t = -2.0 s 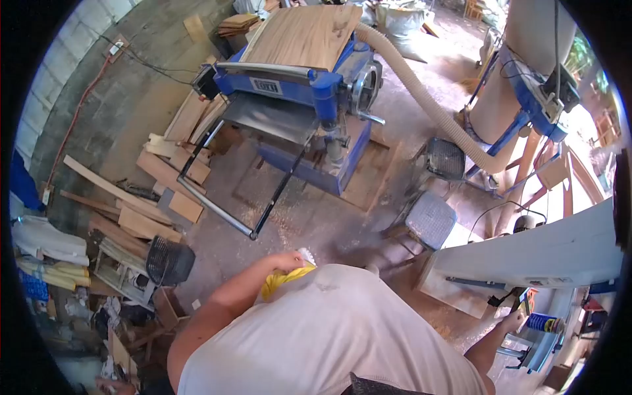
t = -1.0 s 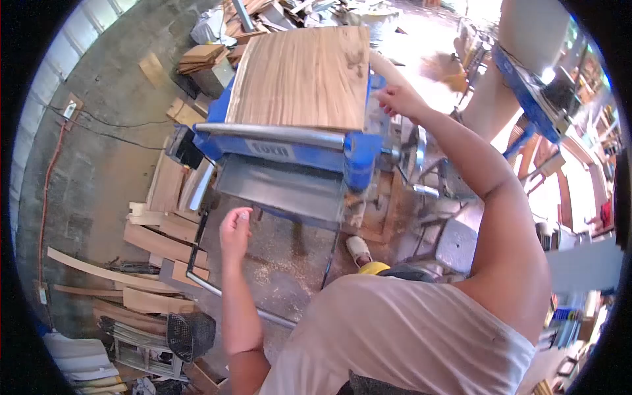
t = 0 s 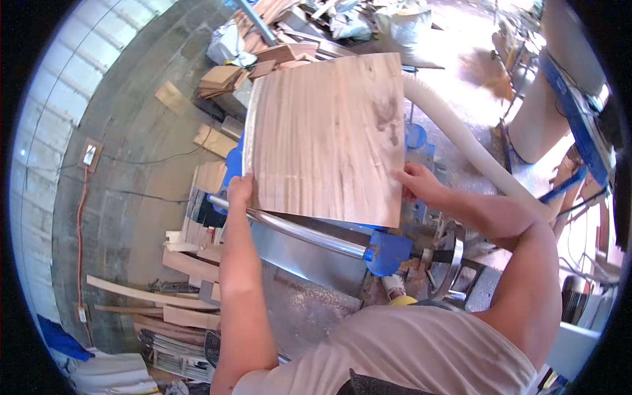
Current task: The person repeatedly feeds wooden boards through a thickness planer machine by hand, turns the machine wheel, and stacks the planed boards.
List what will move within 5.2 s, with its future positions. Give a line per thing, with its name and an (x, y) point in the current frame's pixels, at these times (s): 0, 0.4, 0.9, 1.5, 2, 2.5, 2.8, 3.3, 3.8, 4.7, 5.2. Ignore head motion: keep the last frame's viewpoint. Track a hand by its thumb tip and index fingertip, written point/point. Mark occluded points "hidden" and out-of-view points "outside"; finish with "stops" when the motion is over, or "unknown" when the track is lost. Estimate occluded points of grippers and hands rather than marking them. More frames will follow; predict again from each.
wide wooden slab with knot and pale edge: (326, 138) (319, 145) (311, 197) (295, 235) (281, 268) (295, 284) (286, 294) (283, 316) (288, 307) (287, 309) (287, 318)
left hand: (251, 171)/(244, 183) (235, 156)/(225, 165) (226, 213)/(220, 222) (211, 246)/(209, 249) (220, 288)/(224, 282) (231, 301)/(243, 295) (231, 306)/(237, 300) (232, 313)/(235, 307) (239, 305)/(241, 298) (238, 315)/(240, 308) (244, 327)/(244, 321)
right hand: (393, 172)/(398, 184) (399, 150)/(397, 172) (389, 226)/(393, 237) (370, 275)/(369, 279) (355, 325)/(358, 314) (358, 341)/(358, 333) (337, 357)/(342, 350) (321, 362)/(324, 358) (323, 351)/(329, 348) (327, 360)/(332, 358) (328, 369)/(336, 367)

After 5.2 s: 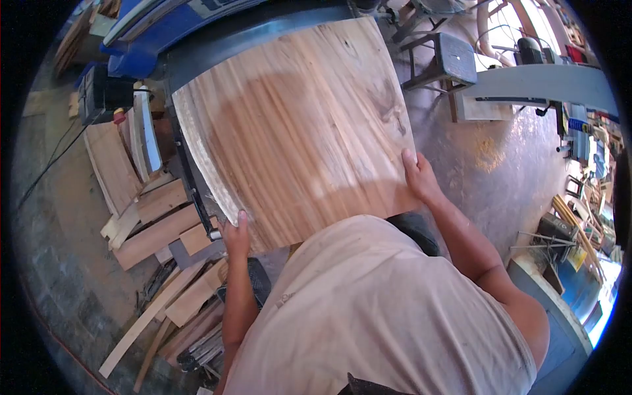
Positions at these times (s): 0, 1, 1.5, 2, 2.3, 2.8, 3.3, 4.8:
wide wooden slab with knot and pale edge: (294, 133) (311, 135) (313, 133) (323, 141) (318, 144) (307, 145) (301, 134) (271, 80)
left hand: (245, 213)/(238, 210) (313, 169)/(294, 138) (348, 95)/(323, 65) (332, 211)/(311, 190) (256, 221)/(228, 215) (260, 219)/(244, 209) (233, 209)/(228, 197) (195, 161)/(208, 155)
right hand: (406, 151)/(403, 154) (369, 166)/(366, 135) (376, 160)/(370, 131) (388, 157)/(386, 126) (387, 152)/(393, 122) (414, 182)/(412, 181) (404, 184)/(401, 186) (363, 138)/(353, 139)

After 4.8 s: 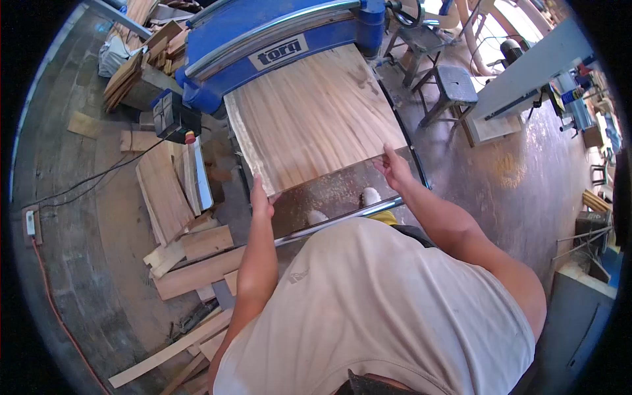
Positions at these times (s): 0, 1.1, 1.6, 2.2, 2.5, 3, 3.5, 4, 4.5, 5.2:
wide wooden slab with knot and pale edge: (314, 114) (307, 101) (306, 96) (297, 83) (297, 83) (297, 83) (297, 83) (297, 83) hidden hidden
left hand: (256, 174)/(265, 175) (251, 151)/(260, 153) (250, 141)/(258, 152) (308, 223)/(303, 222) (301, 220)/(297, 220) (276, 244)/(270, 238) (236, 274)/(234, 272) (217, 270)/(219, 271) (164, 243)/(163, 243) (154, 232)/(162, 233)
right hand: (387, 145)/(380, 150) (377, 119)/(370, 129) (369, 107)/(365, 122) (357, 152)/(363, 162) (366, 165)/(375, 174) (325, 182)/(333, 185) (282, 222)/(287, 223) (218, 233)/(223, 236) (200, 226)/(206, 227) (182, 214)/(195, 216)

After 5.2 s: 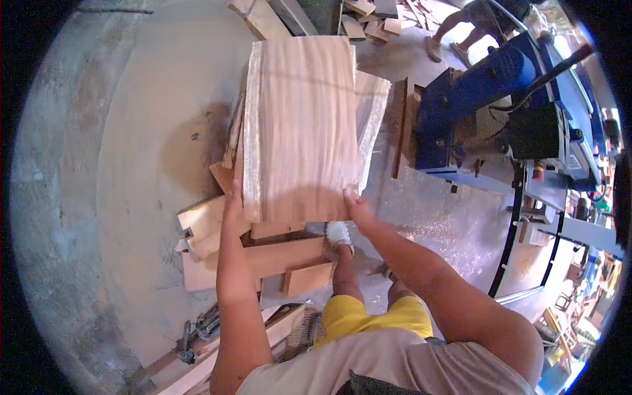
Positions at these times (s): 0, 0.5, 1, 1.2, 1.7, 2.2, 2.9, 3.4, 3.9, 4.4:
narrow wooden slab with pale edge: (299, 128) (298, 129) (322, 190) (327, 206) (335, 233) (381, 306) (383, 313) (366, 297) (352, 300) (319, 308)
left hand: (235, 181)/(238, 184) (246, 182)/(251, 188) (288, 262)/(286, 259) (294, 278)/(295, 275) (282, 257)/(290, 251) (329, 336)/(333, 322) (348, 335)/(356, 328) (330, 321)/(338, 314) (318, 325)/(323, 318) (290, 352)/(295, 341)
right hand: (344, 193)/(347, 200) (340, 195)/(350, 196) (383, 253)/(382, 247) (392, 244)/(379, 245) (396, 269)/(385, 267) (443, 323)/(432, 303) (408, 312)/(408, 312) (369, 283)/(372, 284) (335, 286)/(340, 288) (308, 283)/(309, 284)

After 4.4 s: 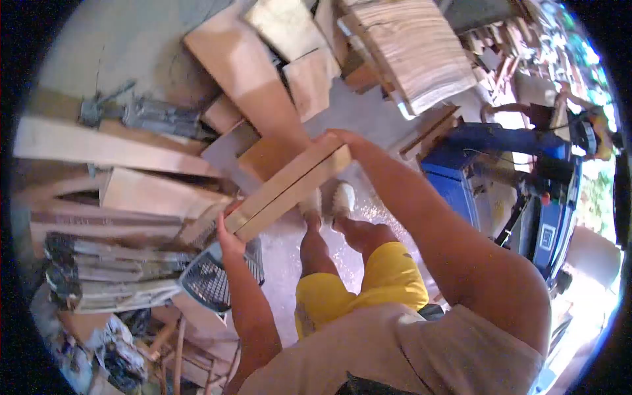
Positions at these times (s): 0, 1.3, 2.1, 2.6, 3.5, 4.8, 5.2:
narrow wooden slab with pale edge: (288, 186) (288, 133) (314, 185) stops
wide wooden slab with dark streaked edge: (410, 51) (431, 46) (419, 126) (441, 146) (424, 288) (462, 343) (456, 326)
left hand: (219, 213)/(234, 204) (226, 137)/(212, 131) (357, 61)/(346, 52) (395, 73)/(380, 60) (346, 229)/(335, 208) (444, 303)/(431, 297) (468, 288)/(456, 280)
right hand: (320, 139)/(313, 144) (423, 96)/(414, 110) (402, 191)/(385, 199) (437, 208)/(418, 210) (439, 308)/(430, 303) (434, 353)/(425, 349) (434, 354)/(422, 350)

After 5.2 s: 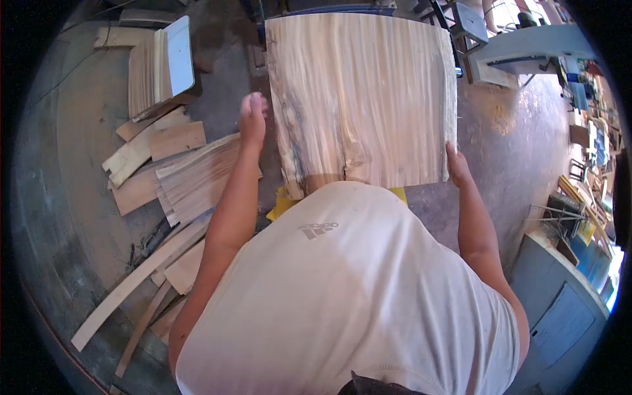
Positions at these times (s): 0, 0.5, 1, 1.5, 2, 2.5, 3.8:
wide wooden slab with dark streaked edge: (362, 102) (377, 89) (385, 95) (416, 72) hidden outside outside
left hand: (254, 94)/(265, 96) (268, 27)/(274, 37) (282, 24)/(281, 32) outside unknown
right hand: (449, 143)/(441, 150) (454, 130)/(444, 133) (461, 113)/(449, 117) (484, 106)/(472, 108) outside outside (442, 47)/(428, 21)

